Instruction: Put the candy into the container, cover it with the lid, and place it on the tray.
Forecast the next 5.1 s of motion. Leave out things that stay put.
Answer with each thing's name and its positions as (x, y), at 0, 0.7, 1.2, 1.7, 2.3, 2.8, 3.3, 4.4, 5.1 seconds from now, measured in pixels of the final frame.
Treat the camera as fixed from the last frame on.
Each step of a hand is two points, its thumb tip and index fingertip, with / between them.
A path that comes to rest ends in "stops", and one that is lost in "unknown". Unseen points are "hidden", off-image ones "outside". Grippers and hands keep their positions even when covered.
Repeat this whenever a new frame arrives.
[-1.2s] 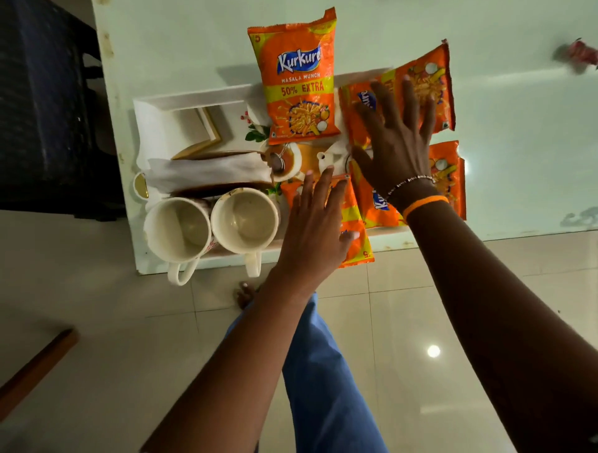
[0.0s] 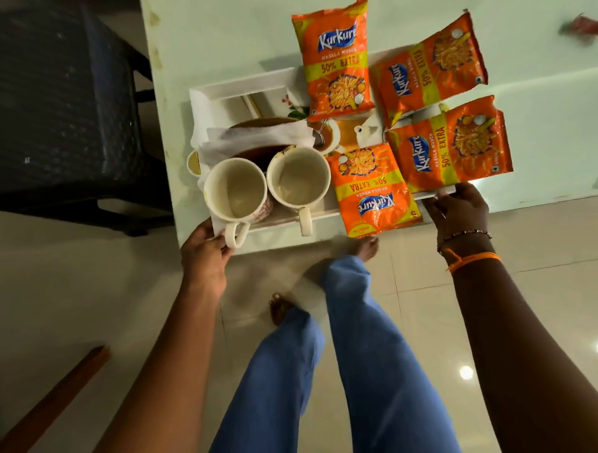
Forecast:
white tray loaded with mugs and snack packets: (322, 145) (430, 11) (431, 17) (424, 14) stops
clear plastic container: hidden outside outside outside outside outside (587, 135) outside (586, 127)
left hand: (229, 229)/(225, 211) (333, 102)/(324, 81) (345, 98)/(333, 86) (536, 157)/(558, 149) outside outside outside outside outside
right hand: (436, 197)/(437, 182) (543, 71)/(555, 47) (542, 72)/(543, 62) outside outside outside outside outside outside

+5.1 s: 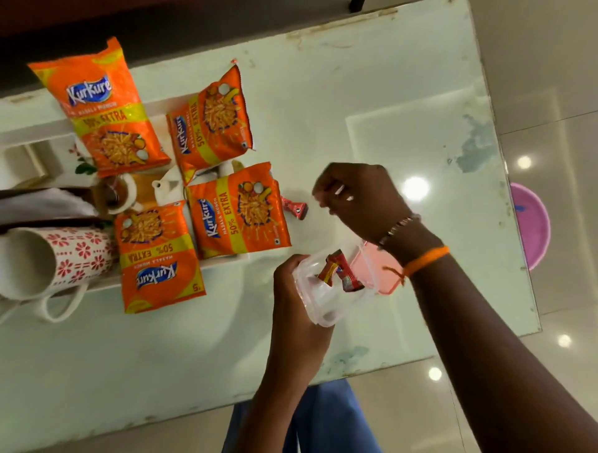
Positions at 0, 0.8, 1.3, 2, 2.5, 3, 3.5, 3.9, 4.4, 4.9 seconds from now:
clear plastic container: (336, 282) (314, 286) (321, 282) (339, 268) (251, 297) (154, 317) (138, 298) outside (51, 158) (16, 164)
pink container lid: (381, 267) (383, 257) (404, 234) (353, 258) (233, 303) (106, 336) (83, 316) outside (7, 157) outside
red wrapped candy: (349, 274) (329, 279) (345, 287) hidden hidden hidden hidden hidden hidden hidden
blue and gold wrapped candy: (328, 270) (304, 286) (326, 284) hidden hidden hidden hidden hidden hidden hidden
red wrapped candy: (295, 208) (332, 283) (343, 285) hidden hidden hidden hidden hidden hidden hidden
left hand: (350, 307)/(309, 256) (325, 331)/(277, 276) (338, 334)/(299, 270) (346, 315)/(326, 238) (181, 369)/(211, 265) outside/(64, 293) outside/(6, 285) outside outside outside
right hand: (320, 191)/(314, 192) (376, 227)/(391, 212) (418, 209)/(433, 205) (383, 309)/(365, 235) (238, 359)/(227, 285) (116, 299)/(86, 323) (95, 285)/(78, 296) outside (49, 157)/(54, 147) (20, 149)/(40, 131)

